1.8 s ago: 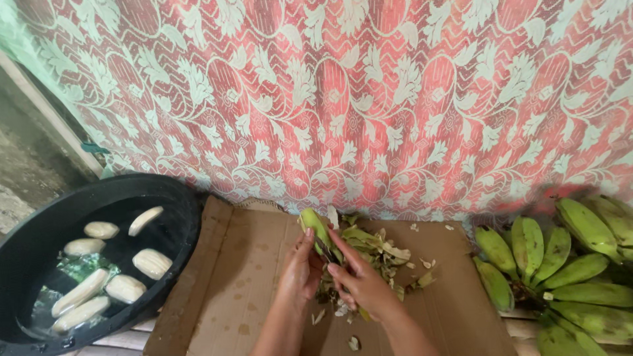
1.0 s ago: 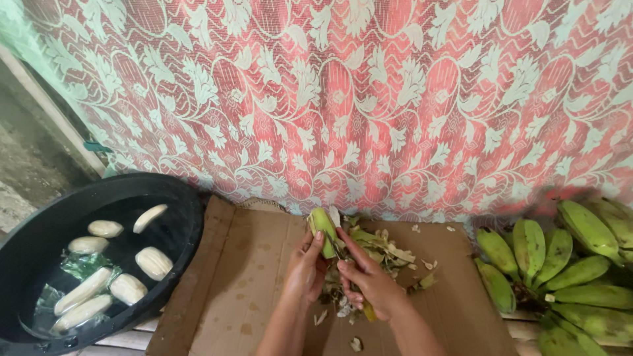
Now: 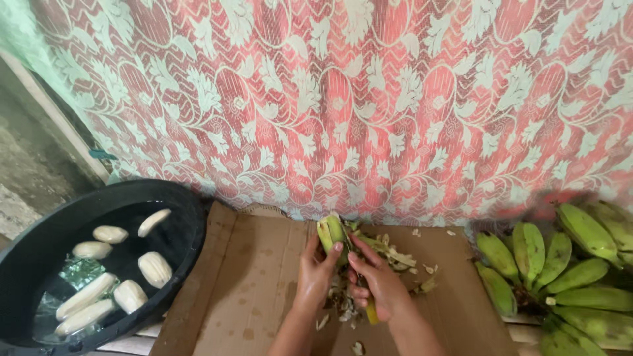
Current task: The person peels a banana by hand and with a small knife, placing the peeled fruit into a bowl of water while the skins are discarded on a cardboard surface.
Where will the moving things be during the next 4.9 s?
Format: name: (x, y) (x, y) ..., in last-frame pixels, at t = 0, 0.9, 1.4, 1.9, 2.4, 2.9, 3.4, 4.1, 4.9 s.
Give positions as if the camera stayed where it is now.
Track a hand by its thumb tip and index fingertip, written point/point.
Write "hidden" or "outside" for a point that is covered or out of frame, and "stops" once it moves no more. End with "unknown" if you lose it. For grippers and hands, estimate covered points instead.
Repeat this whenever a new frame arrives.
left hand: (339, 242)/(331, 227) (343, 251)/(336, 229) (334, 248)/(336, 229) (312, 236)/(321, 223) (319, 236)/(324, 224) (319, 236)/(321, 221) (329, 242)/(322, 221) (340, 253)/(330, 229) (331, 243)/(332, 224)
right hand: (353, 254)/(353, 236) (359, 257)/(354, 233) (369, 250)/(355, 237) (347, 264)/(357, 232) (341, 261)/(345, 229) (342, 270)/(346, 233) (356, 257)/(353, 232) (356, 254)/(351, 240) (361, 252)/(352, 249)

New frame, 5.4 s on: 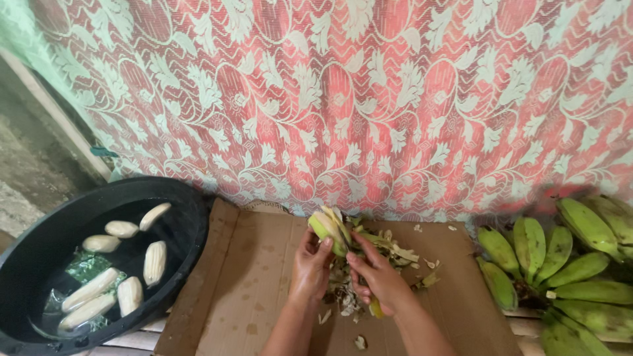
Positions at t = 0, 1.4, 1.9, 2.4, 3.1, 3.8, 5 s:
short green banana with pale flesh: (328, 233) (318, 233) (322, 231) (324, 234) (334, 243) (334, 246) (337, 247)
small yellow-handled knife: (358, 265) (386, 256) (348, 262) (370, 262) (365, 268) stops
left hand: (329, 238)/(324, 220) (315, 234)/(321, 218) (318, 235)/(324, 221) (320, 238)/(326, 222) (334, 247)/(331, 228) (334, 251)/(334, 231) (340, 258)/(339, 233)
right hand: (349, 259)/(352, 234) (383, 238)/(374, 236) (338, 269)/(342, 232) (361, 250)/(355, 234) (357, 255)/(352, 234) stops

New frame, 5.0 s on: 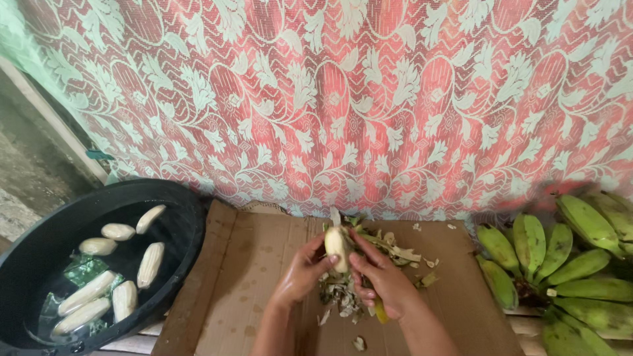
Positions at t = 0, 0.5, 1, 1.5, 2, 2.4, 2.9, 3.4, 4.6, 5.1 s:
short green banana with pale flesh: (336, 248) (332, 246) (314, 229) (317, 233) (324, 236) (326, 235) (330, 241) (334, 246) (338, 246) (319, 230)
small yellow-handled knife: (363, 269) (368, 269) (343, 265) (349, 265) (351, 266) (352, 266) (357, 265) (366, 268) (372, 264) (342, 262)
left hand: (339, 259)/(338, 234) (327, 254)/(332, 233) (305, 233)/(314, 224) (314, 236)/(319, 223) (325, 241)/(324, 223) (333, 244)/(329, 228) (332, 244)/(329, 226) (331, 253)/(333, 229) (334, 252)/(337, 230) (312, 234)/(318, 224)
right hand: (352, 260)/(351, 233) (369, 252)/(351, 239) (333, 272)/(342, 231) (341, 264)/(340, 234) (342, 262)/(343, 233) (342, 262)/(344, 234) (347, 266)/(345, 239) (362, 256)/(351, 238) (368, 242)/(353, 234) (330, 267)/(339, 230)

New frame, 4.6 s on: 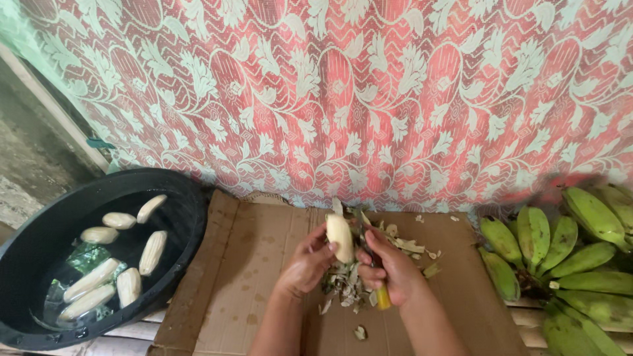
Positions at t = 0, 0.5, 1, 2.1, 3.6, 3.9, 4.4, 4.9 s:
short green banana with pale flesh: (339, 238) (320, 222) (320, 223) (331, 227) (320, 224) stops
small yellow-handled knife: (374, 257) (343, 255) (349, 253) (364, 254) (341, 257) (341, 254) (346, 260) (358, 262)
left hand: (335, 244)/(338, 223) (314, 226)/(319, 216) (315, 227)/(321, 216) (323, 232)/(330, 215) (311, 222)/(327, 215) (312, 225)/(325, 216) (312, 225)/(326, 213) (316, 228)/(323, 210)
right hand: (370, 235)/(355, 226) (331, 259)/(340, 222) (336, 254)/(339, 226) (358, 247)/(350, 229) (333, 265)/(341, 225) (332, 264)/(338, 225) (337, 267)/(339, 229) (349, 251)/(343, 226)

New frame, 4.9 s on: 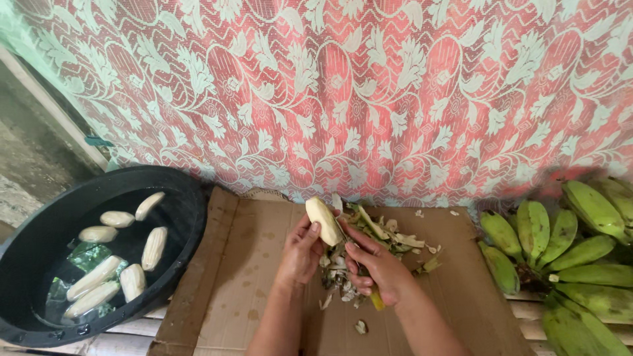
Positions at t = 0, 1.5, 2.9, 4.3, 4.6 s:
short green banana with pale flesh: (323, 221) (334, 228) (342, 228) (325, 216) (327, 218)
small yellow-handled knife: (358, 256) (361, 254) (376, 250) (351, 248) (354, 247)
left hand: (316, 222)/(323, 205) (333, 233)/(333, 214) (338, 233)/(336, 211) (323, 221)/(324, 207) (329, 223)/(325, 206)
right hand: (349, 245)/(342, 220) (349, 247)/(351, 218) (373, 228)/(368, 228) (341, 256)/(342, 219) (347, 246)/(347, 219)

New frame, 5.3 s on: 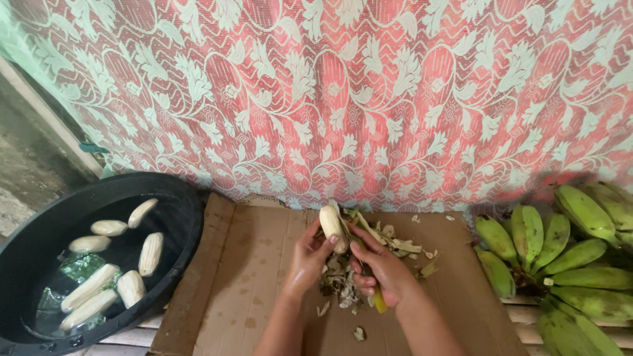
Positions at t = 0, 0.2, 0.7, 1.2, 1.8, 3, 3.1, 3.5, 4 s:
short green banana with pale flesh: (333, 228) (332, 226) (328, 233) (338, 234) (345, 238) (338, 227) (332, 227) (316, 220) (317, 216)
small yellow-handled knife: (361, 258) (367, 258) (387, 249) (358, 251) (364, 256) (371, 256) (373, 253) (349, 248) (369, 244)
left hand: (336, 236)/(331, 214) (329, 234)/(329, 215) (321, 233)/(331, 219) (333, 235)/(338, 224) (344, 241)/(344, 224) (337, 238)/(333, 215) (332, 234)/(328, 213) (313, 226)/(315, 210) (311, 225)/(314, 206)
right hand: (356, 246)/(350, 226) (360, 243)/(349, 226) (383, 227)/(376, 205) (341, 253)/(351, 212) (356, 248)/(359, 221) (364, 239)/(354, 223) (368, 234)/(355, 226) (338, 254)/(344, 219) (357, 240)/(360, 213)

